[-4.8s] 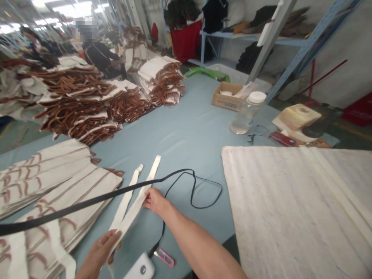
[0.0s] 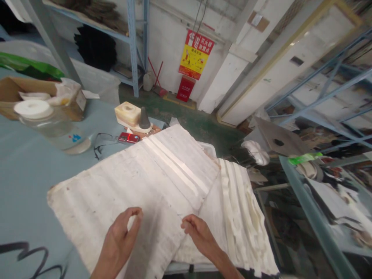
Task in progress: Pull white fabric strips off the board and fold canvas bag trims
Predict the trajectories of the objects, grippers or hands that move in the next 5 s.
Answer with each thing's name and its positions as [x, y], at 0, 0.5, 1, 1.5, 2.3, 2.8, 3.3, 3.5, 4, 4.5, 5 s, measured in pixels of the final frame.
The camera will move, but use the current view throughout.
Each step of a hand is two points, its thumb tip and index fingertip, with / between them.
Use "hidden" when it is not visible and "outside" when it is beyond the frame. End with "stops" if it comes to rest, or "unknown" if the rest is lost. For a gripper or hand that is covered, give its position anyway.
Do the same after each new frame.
left hand: [140, 213]/[140, 215] [136, 156]/[134, 153] [133, 148]/[134, 150] [131, 147]/[134, 150] [134, 149]/[133, 151] [141, 154]/[140, 153] stops
right hand: [183, 222]/[181, 227] [162, 159]/[159, 161] [152, 140]/[149, 138] [151, 140]/[147, 140] [146, 141]/[145, 144] [149, 145]/[148, 147] [151, 146]/[148, 146] [146, 146]/[148, 147] [147, 149]/[149, 152] [147, 146]/[150, 148] [157, 142]/[160, 146]

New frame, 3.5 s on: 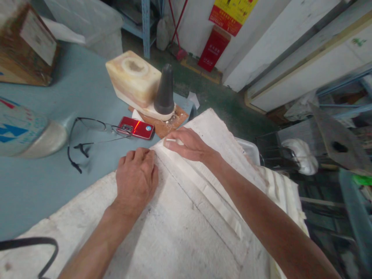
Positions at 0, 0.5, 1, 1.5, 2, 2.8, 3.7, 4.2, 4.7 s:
frayed white fabric strip: [201, 186] [201, 186] [202, 185] [210, 194] [212, 187] [200, 185] [204, 183] [208, 187] [214, 183]
left hand: [151, 163]/[152, 156] [152, 164]/[152, 156] [154, 165]/[153, 156] [154, 164]/[154, 158] [141, 164]/[141, 151] [185, 171]/[177, 149] [176, 158]/[183, 161] [183, 174]/[188, 165] [211, 202]/[209, 212]
right hand: [164, 144]/[165, 145] [164, 151]/[168, 156] [166, 146]/[171, 151] [199, 161]/[206, 169] [219, 160]/[222, 167] [216, 201]/[216, 202] [212, 181]/[210, 182] [220, 178]/[215, 175] [221, 157]/[226, 161]

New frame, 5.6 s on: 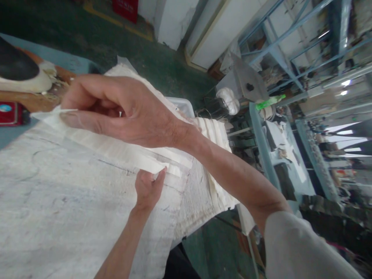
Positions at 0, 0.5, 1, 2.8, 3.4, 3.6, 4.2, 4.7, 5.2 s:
frayed white fabric strip: [108, 147] [110, 161] [117, 167] hidden hidden hidden hidden hidden hidden
left hand: [163, 167]/[160, 170] [164, 168]/[161, 181] [167, 204]/[158, 214] unknown
right hand: [65, 102]/[78, 124] [51, 142]/[74, 149] [31, 163]/[75, 145] unknown

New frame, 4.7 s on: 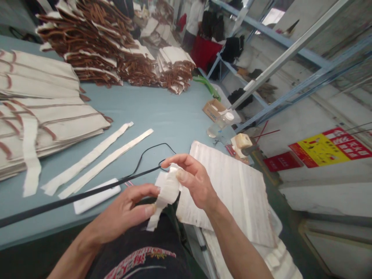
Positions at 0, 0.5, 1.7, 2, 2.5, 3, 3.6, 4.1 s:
frayed white fabric strip: [166, 188] [163, 185] [140, 196] [134, 198] [135, 193] [147, 187] [149, 195] [138, 191]
left hand: [162, 207]/[170, 204] [165, 196]/[170, 203] [138, 197]/[133, 222] [128, 194]/[121, 214] [118, 203]/[117, 223] [130, 202]/[130, 221] [131, 204]/[121, 235] [135, 199]/[133, 228]
right hand: [174, 171]/[167, 165] [166, 170]/[164, 167] [154, 207]/[141, 187] [139, 196]/[130, 196] [152, 178]/[151, 190] [163, 167]/[167, 181] [171, 175]/[177, 187] [157, 192]/[158, 178]

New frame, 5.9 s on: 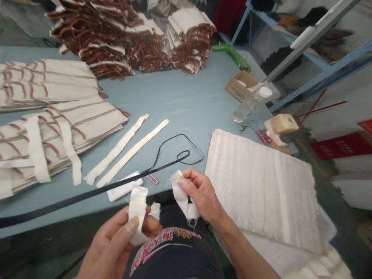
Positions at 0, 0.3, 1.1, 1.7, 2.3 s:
frayed white fabric strip: [139, 213] [147, 233] [148, 227] [139, 221] [143, 214]
right hand: [176, 178]/[178, 187] [154, 202]/[160, 205] [149, 208]/[156, 213] [143, 219]/[141, 206] [137, 214]/[148, 209]

